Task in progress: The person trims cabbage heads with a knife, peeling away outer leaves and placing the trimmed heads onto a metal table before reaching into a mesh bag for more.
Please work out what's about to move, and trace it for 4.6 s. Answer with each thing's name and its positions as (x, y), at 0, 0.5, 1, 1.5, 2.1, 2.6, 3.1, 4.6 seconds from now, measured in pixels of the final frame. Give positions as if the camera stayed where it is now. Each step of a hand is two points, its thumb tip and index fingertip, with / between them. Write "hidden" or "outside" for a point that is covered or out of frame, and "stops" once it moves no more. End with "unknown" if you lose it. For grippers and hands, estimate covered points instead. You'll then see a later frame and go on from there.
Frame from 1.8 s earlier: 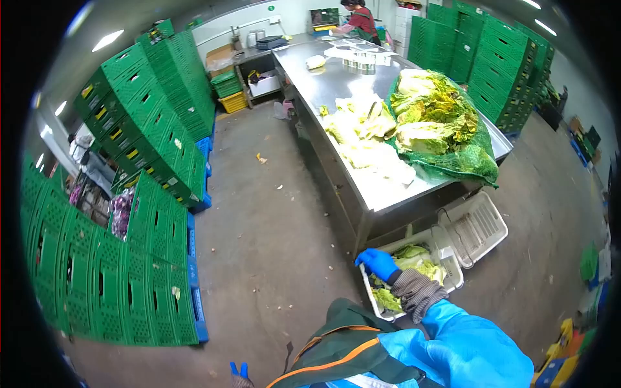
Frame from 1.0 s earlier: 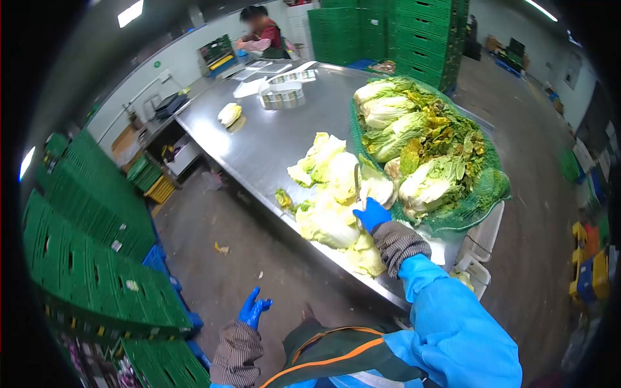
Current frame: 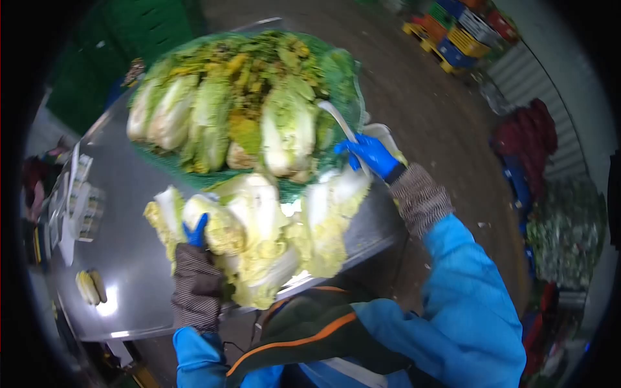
curved knife: (343, 126) (395, 141) (255, 196) (175, 256) (211, 230) (212, 227) (236, 208) (220, 225)
pale napa cabbage head: (214, 224) (214, 224) (205, 231) (196, 270) (216, 266) (214, 258) (212, 251) (199, 251)
left hand: (207, 216)/(197, 211) (206, 211)/(193, 209) (189, 231)/(193, 209) (192, 266)/(183, 237) (220, 273)/(193, 233) (224, 268)/(188, 224) (210, 254)/(192, 228) (170, 245)/(195, 223)
right hand: (347, 146)/(342, 151) (394, 161)/(381, 172) (265, 220)/(254, 213) (197, 272)/(208, 249) (230, 253)/(227, 224) (228, 252)/(225, 219) (248, 238)/(248, 208) (218, 237)/(227, 205)

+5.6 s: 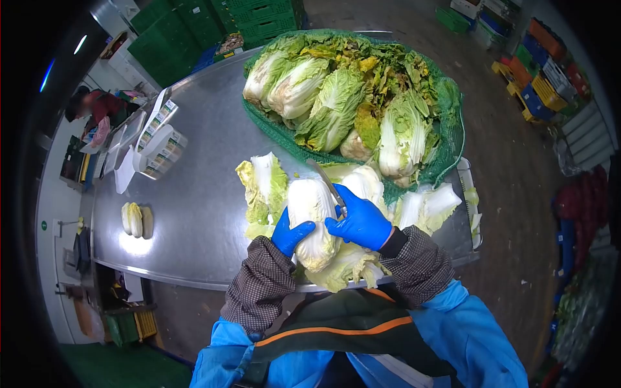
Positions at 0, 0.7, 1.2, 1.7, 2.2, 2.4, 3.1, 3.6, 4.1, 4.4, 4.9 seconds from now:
curved knife: (334, 192) (371, 153) (346, 180) (354, 176) (387, 174) (360, 172) (360, 187) (292, 194) (232, 201) (215, 202) (242, 206)
pale napa cabbage head: (313, 222) (296, 216) (324, 215) (327, 216) (303, 210) (323, 207) (325, 223) (293, 224) (264, 232) (249, 229) (263, 231)
left hand: (311, 226)/(308, 197) (273, 201)/(302, 193) (311, 211)/(320, 191) (334, 224)/(313, 189) (286, 194)/(329, 187) (309, 194)/(330, 187) (335, 226)/(314, 198) (246, 220)/(284, 204) (209, 222)/(238, 218) (204, 227)/(206, 206) (219, 226)/(226, 206)
right hand: (328, 223)/(330, 188) (380, 205)/(374, 174) (336, 208)/(341, 191) (348, 211)/(350, 175) (372, 195)/(384, 166) (355, 196)/(348, 181) (351, 223)/(354, 187) (366, 215)/(364, 189) (227, 220)/(234, 210) (206, 230)/(219, 207) (234, 231)/(242, 210)

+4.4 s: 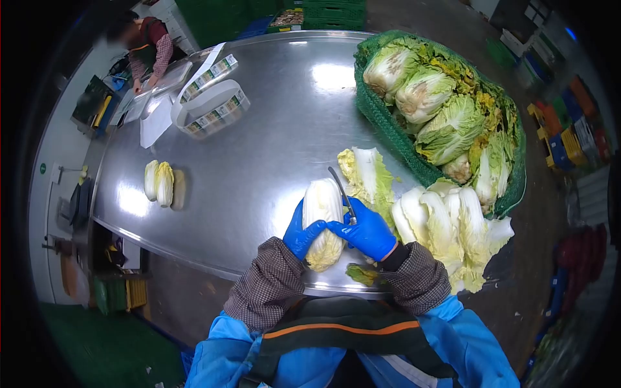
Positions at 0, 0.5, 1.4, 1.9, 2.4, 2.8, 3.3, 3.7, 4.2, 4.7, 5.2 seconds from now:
curved knife: (343, 194) (372, 205) (367, 255) (452, 256) (509, 251) (538, 247) (528, 243) (521, 240) (517, 242) (526, 251) (527, 254)
pale napa cabbage head: (323, 223) (344, 229) (190, 157) stops
pile of loose cabbage leaves: (446, 233) (446, 233) (446, 233) (476, 244) (525, 235) (529, 234) (513, 240) stops
left hand: (325, 223)/(316, 194) (347, 225)/(343, 199) (350, 175)/(335, 167) (453, 238)/(439, 207) (517, 241)/(518, 210) (547, 222)/(543, 201) (559, 269)/(562, 264) (559, 314)/(561, 314) (549, 328)/(548, 321) (543, 336)/(544, 330) (537, 339)/(540, 333)
right hand: (329, 227)/(340, 200) (360, 232)/(366, 208) (363, 277)/(374, 256) (454, 275)/(450, 271) (510, 261)/(513, 252) (534, 252)/(531, 246) (540, 247)/(539, 248) (525, 249)/(523, 250) (518, 253)/(516, 253) (525, 264)/(524, 264) (530, 271)/(526, 272)

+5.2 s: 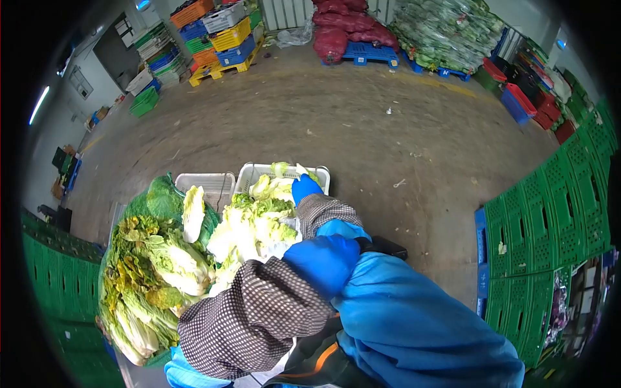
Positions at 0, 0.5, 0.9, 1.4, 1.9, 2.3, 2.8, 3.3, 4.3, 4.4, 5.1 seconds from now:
curved knife: (266, 202) (268, 204) (250, 218) (264, 213) (351, 153) (377, 126) (216, 247) (224, 265) (235, 287) stops
green napa cabbage head: (180, 264) (180, 264) (180, 264) (180, 264) (180, 264) (180, 264) (180, 264) (177, 264) (213, 332) (213, 333) (219, 309)
left hand: (351, 267)/(344, 253) (350, 277)/(344, 263) (425, 252)/(408, 249) (437, 259)/(410, 263) (431, 283)/(424, 269) (390, 298)/(390, 243) (226, 325)/(230, 315) (176, 272)/(184, 272) (240, 353)/(197, 338) (232, 353)/(196, 337) (237, 323)/(202, 318)
right hand: (295, 181)/(299, 182) (285, 203)/(286, 201) (274, 216)/(275, 213) (283, 217)/(284, 213) (342, 159)/(340, 164) (361, 122)/(349, 125) (233, 266)/(224, 260) (172, 252)/(189, 247) (247, 299)/(244, 294) (248, 300)/(242, 296) (248, 289)/(246, 287)

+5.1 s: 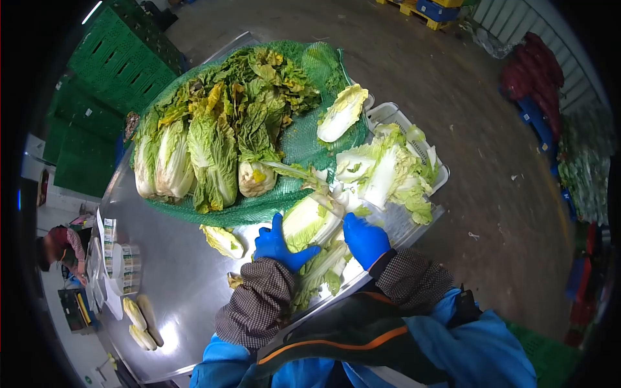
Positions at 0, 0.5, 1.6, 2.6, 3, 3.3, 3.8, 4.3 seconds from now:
curved knife: (338, 212) (334, 196) (410, 142) (330, 213) (386, 160) (247, 204) (283, 198) (262, 210)
green napa cabbage head: (309, 224) (303, 226) (296, 229) (305, 228) (264, 225) (274, 253) (287, 264) (278, 265)
cabbage root end with stalk: (340, 197) (333, 181) (332, 176) stops
left hand: (317, 253)/(276, 216) (305, 257)/(271, 220) (282, 226)/(282, 226) (298, 208)/(292, 196) (249, 220)/(261, 206) (283, 260)/(247, 213) (293, 266)/(259, 237) (245, 263)/(265, 233)
right hand: (353, 228)/(352, 226) (348, 210)/(350, 204) (399, 185)/(402, 173) (335, 243)/(340, 225) (384, 206)/(380, 184) (280, 248)/(270, 197) (298, 241)/(298, 218) (275, 252)/(273, 214)

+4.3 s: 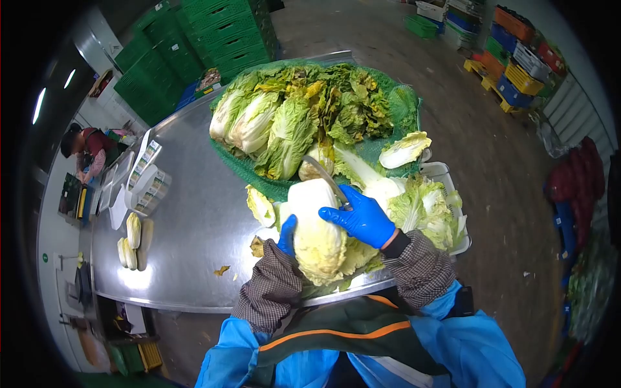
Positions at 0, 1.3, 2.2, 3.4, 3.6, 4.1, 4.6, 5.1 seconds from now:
curved knife: (329, 180) (344, 198) (340, 197) (327, 192) (332, 179) (268, 243) (228, 283) hidden
green napa cabbage head: (317, 229) (310, 228) (314, 236) (315, 233) (290, 237) (217, 237) (138, 253) (138, 253)
pile of loose cabbage leaves: (415, 215) (415, 215) (415, 215) (415, 215) (415, 215) (415, 215) (415, 215) (393, 209)
left hand: (292, 215)/(314, 206) (304, 220)/(294, 201) (293, 215)/(304, 200) (313, 239)/(305, 209) (268, 224)/(293, 217) (207, 231)/(224, 223) (148, 245)/(159, 247) (350, 235)/(334, 205)
right hand: (325, 213)/(333, 189) (339, 218)/(341, 192) (335, 227)/(339, 204) (327, 221)/(326, 193) (328, 214)/(325, 192) (225, 247)/(227, 225) (236, 297)/(236, 271) (309, 275)/(311, 268)

